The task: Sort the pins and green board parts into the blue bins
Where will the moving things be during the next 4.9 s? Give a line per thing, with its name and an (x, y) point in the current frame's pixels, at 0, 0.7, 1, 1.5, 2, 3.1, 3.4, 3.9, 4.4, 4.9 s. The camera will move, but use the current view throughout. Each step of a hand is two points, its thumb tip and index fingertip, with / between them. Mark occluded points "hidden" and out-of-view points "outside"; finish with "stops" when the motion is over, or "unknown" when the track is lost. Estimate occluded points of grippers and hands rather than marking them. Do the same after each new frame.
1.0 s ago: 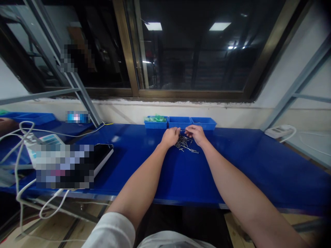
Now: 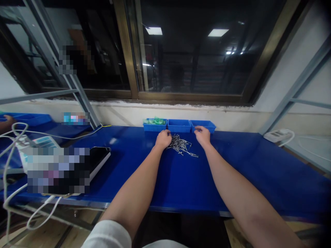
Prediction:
left hand: (170, 135)/(171, 132) (177, 139)/(177, 137) (177, 139)/(177, 137) (177, 137)/(177, 134) (178, 136)/(180, 135) (172, 132)/(172, 132) (173, 135)/(172, 132) (176, 137)/(174, 134) (177, 135)/(177, 131) (179, 134)/(181, 131)
right hand: (196, 132)/(194, 128) (182, 141)/(181, 140) (182, 141)/(181, 140) (182, 139)/(181, 138) (181, 134)/(181, 139) (193, 131)/(195, 124) (192, 132)/(191, 126) (188, 139)/(187, 140) (184, 134)/(186, 138) (182, 134)/(181, 138)

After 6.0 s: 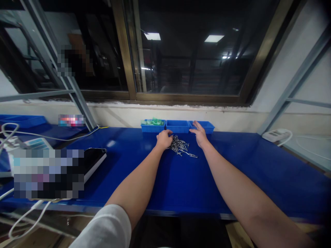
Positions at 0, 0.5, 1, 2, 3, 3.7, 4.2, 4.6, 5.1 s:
left hand: (172, 136)/(172, 133) (173, 137)/(172, 134) (173, 136)/(172, 134) (178, 134)/(179, 135) (173, 135)/(172, 131) (174, 138)/(175, 139) (177, 137)/(177, 136) (178, 137)/(178, 138) (176, 135)/(177, 138)
right hand: (191, 129)/(193, 122) (187, 139)/(191, 139) (187, 140)/(190, 140) (180, 132)/(181, 136) (189, 131)/(194, 121) (179, 141)/(178, 141) (180, 134)/(181, 140) (180, 132)/(183, 141) (183, 131)/(182, 134)

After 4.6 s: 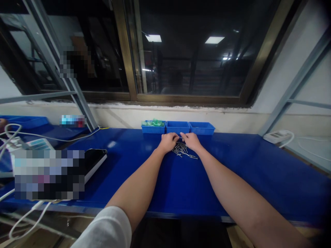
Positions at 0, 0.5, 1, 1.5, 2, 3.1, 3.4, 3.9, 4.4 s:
silver metal pin: (180, 137) (180, 135) (190, 128) hidden hidden hidden hidden hidden hidden
silver metal pin: hidden hidden hidden hidden hidden (180, 135) (180, 135) (187, 130) hidden
left hand: (178, 137)/(179, 139) (177, 136)/(177, 139) (172, 133)/(173, 132) (170, 137)/(171, 133) (174, 140)/(176, 140) (177, 135)/(178, 134) (176, 134)/(178, 136) (175, 133)/(175, 131) (172, 137)/(173, 134)
right hand: (181, 133)/(183, 142) (183, 132)/(182, 135) (191, 130)/(190, 129) (191, 134)/(192, 127) (180, 142)/(180, 143) (182, 132)/(182, 138) (181, 132)/(182, 135) (193, 126)/(191, 130) unknown

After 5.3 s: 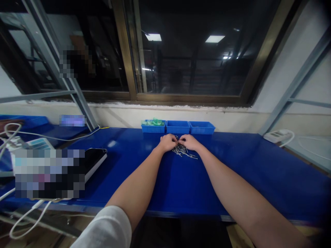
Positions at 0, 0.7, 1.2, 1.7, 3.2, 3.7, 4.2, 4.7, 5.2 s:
silver metal pin: hidden hidden hidden hidden (178, 137) (179, 134) (180, 133) (180, 133) (185, 135)
left hand: (178, 143)/(178, 144) (177, 135)/(177, 136) (177, 135)/(176, 137) (173, 136)/(174, 134) (176, 137)/(177, 138) (178, 136)/(178, 137) (179, 135)/(180, 135) (178, 133)/(178, 137) (176, 132)/(176, 133)
right hand: (179, 142)/(179, 143) (180, 134)/(181, 139) (185, 129)/(184, 133) (201, 121)/(196, 123) (181, 137)/(177, 138) (181, 133)/(181, 133) (181, 131)/(182, 133) (181, 130)/(182, 135) (189, 126)/(189, 133)

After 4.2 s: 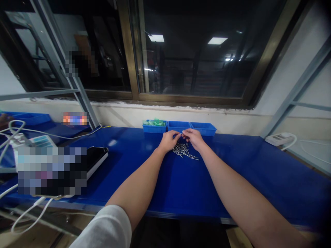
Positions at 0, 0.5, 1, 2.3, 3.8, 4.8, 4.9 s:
silver metal pin: hidden hidden hidden hidden (180, 134) (187, 133) (187, 135)
left hand: (181, 135)/(181, 135) (180, 134)/(180, 137) (177, 133)/(177, 133) (177, 138)/(174, 138) (179, 135)/(181, 137) (176, 132)/(175, 132) (174, 131)/(173, 132)
right hand: (182, 132)/(183, 133) (182, 130)/(184, 136) (190, 127)/(190, 134) (186, 143)/(190, 142) (179, 133)/(181, 134) (185, 132)/(186, 138) (186, 131)/(186, 134)

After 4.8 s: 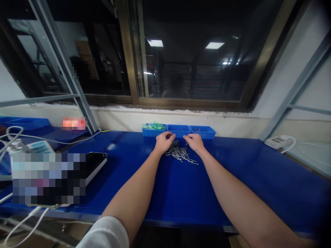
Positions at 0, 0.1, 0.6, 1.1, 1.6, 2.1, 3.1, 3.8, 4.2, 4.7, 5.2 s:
silver metal pin: hidden hidden hidden hidden (180, 140) (180, 140) (185, 145) hidden hidden hidden hidden
left hand: (175, 136)/(174, 136) (173, 135)/(173, 136) (173, 140)/(171, 138) (174, 142)/(173, 141) (179, 142)/(180, 142) (179, 142)/(179, 140) (174, 136)/(175, 135) (171, 138)/(172, 136) (177, 144)/(178, 144) (178, 142)/(178, 144) (180, 140)/(179, 144)
right hand: (184, 136)/(186, 142) (185, 135)/(185, 137) (187, 142)/(187, 144) (187, 147)/(188, 147) (181, 140)/(181, 142) (180, 140)/(181, 144) (182, 137)/(185, 144) (184, 138)/(182, 136) (180, 148)/(179, 146) (181, 144)/(181, 146) (183, 137)/(186, 146)

